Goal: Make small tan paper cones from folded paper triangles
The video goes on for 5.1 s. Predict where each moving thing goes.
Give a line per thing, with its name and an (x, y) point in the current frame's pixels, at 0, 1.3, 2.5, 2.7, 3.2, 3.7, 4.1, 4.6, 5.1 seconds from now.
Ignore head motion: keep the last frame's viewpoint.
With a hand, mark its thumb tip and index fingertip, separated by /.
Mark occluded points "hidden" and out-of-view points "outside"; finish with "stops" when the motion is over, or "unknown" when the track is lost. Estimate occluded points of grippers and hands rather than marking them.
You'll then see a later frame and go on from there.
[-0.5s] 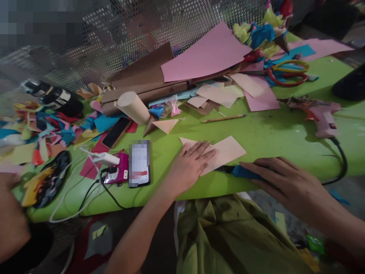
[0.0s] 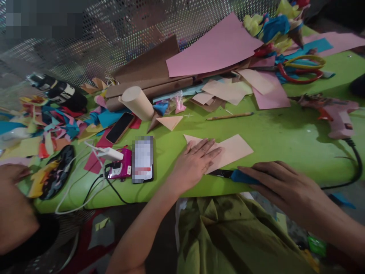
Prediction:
tan paper square: (198, 149) (213, 148) (214, 106) (211, 105) (218, 107) (209, 110) (221, 147) (230, 156) (226, 153)
tan paper strip: (235, 149) (231, 119) (250, 98) (257, 99) stops
blue utility knife: (242, 177) (236, 90) stops
left hand: (210, 162)/(221, 149) (202, 147)/(204, 145) (201, 107)/(200, 117) (198, 107)/(199, 115) (210, 120)/(207, 105) (198, 123)/(196, 114) (196, 158)/(182, 131) (210, 189)/(224, 167) (211, 175)/(219, 171)
right hand: (253, 184)/(239, 170) (217, 119)/(211, 118) (242, 69)/(231, 89) (229, 97)/(227, 110) (227, 97)/(240, 108) (246, 116)/(216, 110) (253, 155)/(233, 151) (256, 161)/(241, 160) (254, 161)/(244, 162)

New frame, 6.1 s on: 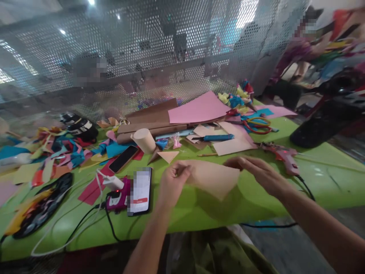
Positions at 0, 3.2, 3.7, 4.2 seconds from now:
tan paper square: (212, 177) (203, 200) stops
red and yellow scissors: (254, 123) hidden (233, 181) (233, 180)
left hand: (195, 167)/(189, 175) (195, 163)/(194, 170) stops

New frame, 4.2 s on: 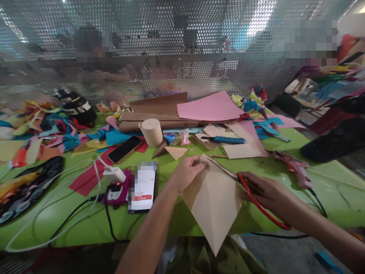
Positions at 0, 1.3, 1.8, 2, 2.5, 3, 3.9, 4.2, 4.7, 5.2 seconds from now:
tan paper square: (213, 202) (213, 201) (214, 194) (214, 187) (209, 163) (226, 186) (228, 186) (228, 186) (224, 201) (219, 194)
red and yellow scissors: (245, 185) (245, 185) (261, 144) (258, 128) (252, 130) stops
left hand: (211, 163)/(208, 169) (211, 163)/(207, 170) (210, 160)/(206, 165) (208, 158)/(201, 163) (200, 151)/(197, 157) (218, 204)/(229, 201) (217, 217)/(213, 208) (220, 219)/(215, 203) (217, 222)/(222, 214) (204, 201)/(207, 201)
right hand: (238, 191)/(235, 184) (237, 190)/(237, 185) (256, 150)/(252, 141) (261, 133)/(251, 126) (245, 132)/(238, 131) (248, 195)/(244, 193) (177, 205)/(161, 207) (170, 199)/(155, 203) (203, 195)/(190, 188) (246, 206)/(248, 205)

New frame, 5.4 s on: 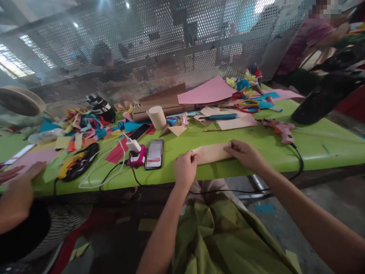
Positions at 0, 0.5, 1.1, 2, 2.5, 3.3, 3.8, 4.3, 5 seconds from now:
tan paper square: (212, 154) (211, 156) (208, 152) (207, 151) (206, 148) (207, 149) (208, 152) stops
left hand: (194, 157)/(195, 159) (194, 161)/(192, 151) (193, 159)/(194, 151) (192, 156)/(195, 153) (193, 155)/(194, 154) (194, 155)/(195, 154) (197, 157)/(203, 156) (208, 179)/(211, 160) (202, 177)/(204, 160)
right hand: (223, 148)/(234, 154) (223, 148)/(224, 147) (223, 150)/(219, 152) (225, 154)/(219, 153) (223, 148)/(218, 150) (223, 149)/(219, 151) (223, 151)/(218, 153) (223, 153)/(215, 149) (230, 176)/(221, 159)

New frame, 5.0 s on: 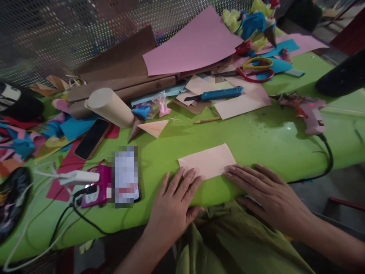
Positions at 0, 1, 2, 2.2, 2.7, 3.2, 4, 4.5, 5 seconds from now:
tan paper square: (208, 163) (207, 167) (223, 171) (225, 172) (213, 157) (210, 154) (207, 156) stops
left hand: (202, 204)/(202, 177) (190, 177)/(181, 159) (224, 207)/(223, 182) (198, 189)/(213, 174) (193, 175)/(201, 175) (187, 169)/(185, 159) unknown
right hand: (239, 193)/(226, 175) (240, 193)/(232, 176) (249, 171)/(238, 183) (241, 171)/(240, 177) (239, 162)/(234, 164) (229, 147)/(222, 135) (232, 149)/(217, 148) (230, 149)/(216, 146) (228, 150)/(219, 146)

